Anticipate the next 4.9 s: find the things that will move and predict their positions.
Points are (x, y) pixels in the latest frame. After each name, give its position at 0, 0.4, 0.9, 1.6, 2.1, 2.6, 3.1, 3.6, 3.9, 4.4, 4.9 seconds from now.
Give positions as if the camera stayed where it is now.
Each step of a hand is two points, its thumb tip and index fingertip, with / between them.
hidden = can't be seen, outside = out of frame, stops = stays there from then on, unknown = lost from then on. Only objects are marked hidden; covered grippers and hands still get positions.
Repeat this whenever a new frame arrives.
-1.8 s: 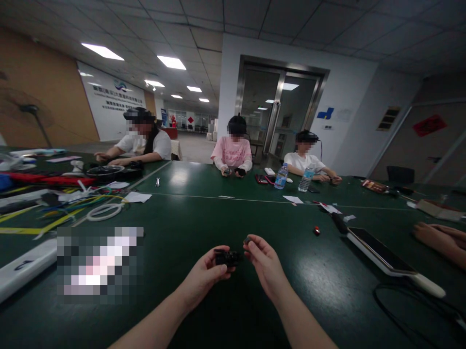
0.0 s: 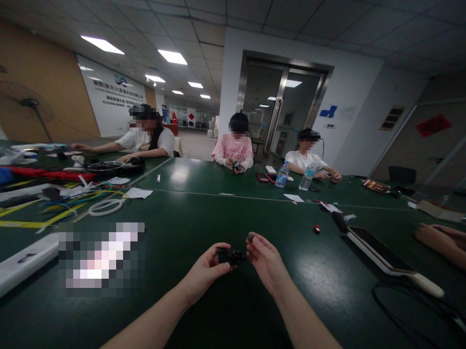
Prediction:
tiny dark component: (250, 238) (231, 253) hidden hidden hidden hidden hidden hidden hidden hidden hidden
left hand: (230, 265)/(230, 247) (230, 262)/(230, 248) (227, 257)/(228, 248) stops
right hand: (253, 239)/(251, 234) (233, 260)/(230, 255) (232, 266)/(228, 247) (236, 258)/(229, 252) (236, 260)/(229, 251) (237, 258)/(229, 252) (235, 262)/(228, 250) (235, 259)/(228, 252) (235, 260)/(228, 252) (235, 263)/(228, 248) (234, 262)/(227, 254)

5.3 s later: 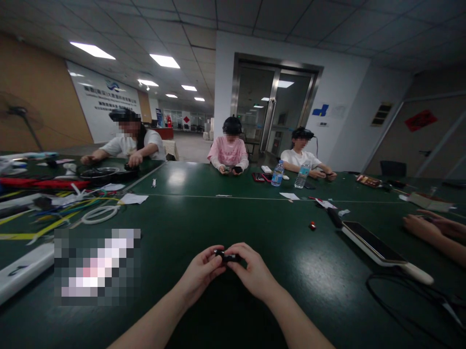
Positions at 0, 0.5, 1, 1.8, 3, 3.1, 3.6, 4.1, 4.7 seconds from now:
small black electronic device: (228, 256) (228, 256) (228, 255) (228, 254) (227, 255) (226, 255) (226, 254) (223, 249) (222, 249)
tiny dark component: hidden hidden hidden hidden hidden hidden hidden (244, 237) (257, 233)
left hand: (223, 258)/(223, 248) (224, 256)/(223, 248) (223, 259)/(223, 244) (223, 257)/(222, 248) (222, 259)/(221, 242) (222, 259)/(221, 241) (223, 259)/(223, 242) (217, 252)/(216, 239) (216, 250)/(215, 237)
right hand: (231, 263)/(224, 256) (231, 263)/(225, 254) (232, 261)/(225, 254) (232, 262)/(226, 252) (230, 264)/(227, 251) (230, 264)/(226, 254) (229, 265)/(227, 258) (245, 241)/(244, 235) (260, 232)/(258, 228)

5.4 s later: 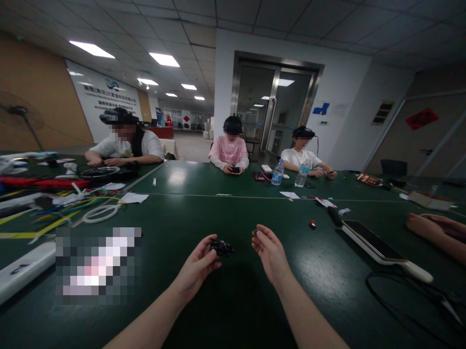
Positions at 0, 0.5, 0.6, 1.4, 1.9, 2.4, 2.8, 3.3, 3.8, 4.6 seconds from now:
small black electronic device: (221, 248) (223, 249) (225, 251) (223, 253) (226, 255) stops
tiny dark component: (255, 233) (244, 236) (241, 239) hidden hidden hidden hidden hidden hidden hidden
left hand: (215, 250)/(214, 236) (219, 253)/(217, 237) (220, 254)/(218, 238) (222, 254)/(220, 243) (220, 251)/(221, 245) (222, 252)/(225, 250) stops
right hand: (258, 231)/(258, 226) (245, 239)/(245, 232) (242, 242)/(242, 234) (227, 263)/(224, 252) (230, 262)/(222, 249) (231, 261)/(225, 255) (231, 262)/(225, 254) (231, 261)/(225, 256) (230, 262)/(223, 253) (230, 261)/(224, 252)

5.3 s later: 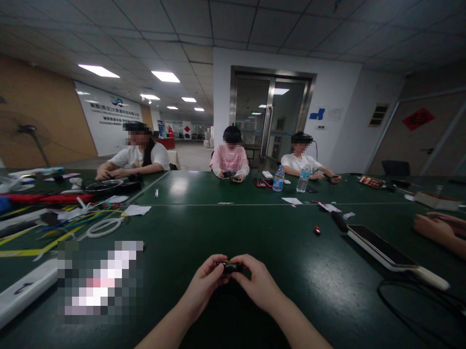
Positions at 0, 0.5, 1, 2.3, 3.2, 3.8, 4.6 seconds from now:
left hand: (224, 264)/(227, 261) (225, 265)/(227, 259) (227, 268)/(226, 256) (223, 263)/(223, 252) (225, 267)/(223, 251) (225, 266)/(223, 252) (226, 267)/(225, 256)
right hand: (234, 275)/(229, 265) (232, 272)/(229, 261) (232, 271)/(230, 266) (253, 246)/(253, 241) (257, 243)/(256, 239) (254, 245)/(253, 242) (231, 273)/(227, 267)

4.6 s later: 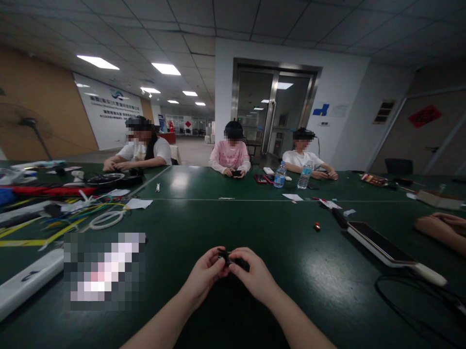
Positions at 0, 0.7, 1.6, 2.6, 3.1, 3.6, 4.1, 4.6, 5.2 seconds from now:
tiny dark component: hidden hidden (229, 252) (229, 252) (230, 251) (233, 250) (237, 249) (240, 247) (251, 240)
right hand: (231, 266)/(228, 259) (233, 265)/(226, 255) (235, 264)/(233, 244) (235, 264)/(235, 243) (235, 260)/(234, 246) (233, 266)/(232, 256) (234, 261)/(234, 254) (241, 250)/(240, 244) (253, 241)/(253, 236)

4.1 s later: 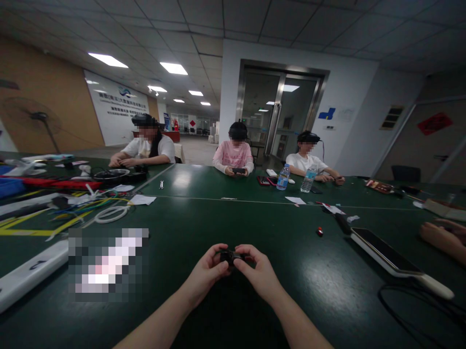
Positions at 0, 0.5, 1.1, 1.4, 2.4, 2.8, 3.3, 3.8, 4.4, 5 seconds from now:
tiny dark component: (238, 249) (242, 248) (253, 241) (257, 239) (238, 254) hidden hidden hidden hidden hidden
right hand: (236, 261)/(235, 255) (242, 251)/(242, 245) (255, 242)/(255, 237) (261, 239)/(258, 234) (237, 260)/(236, 253) (234, 269)/(230, 255) stops

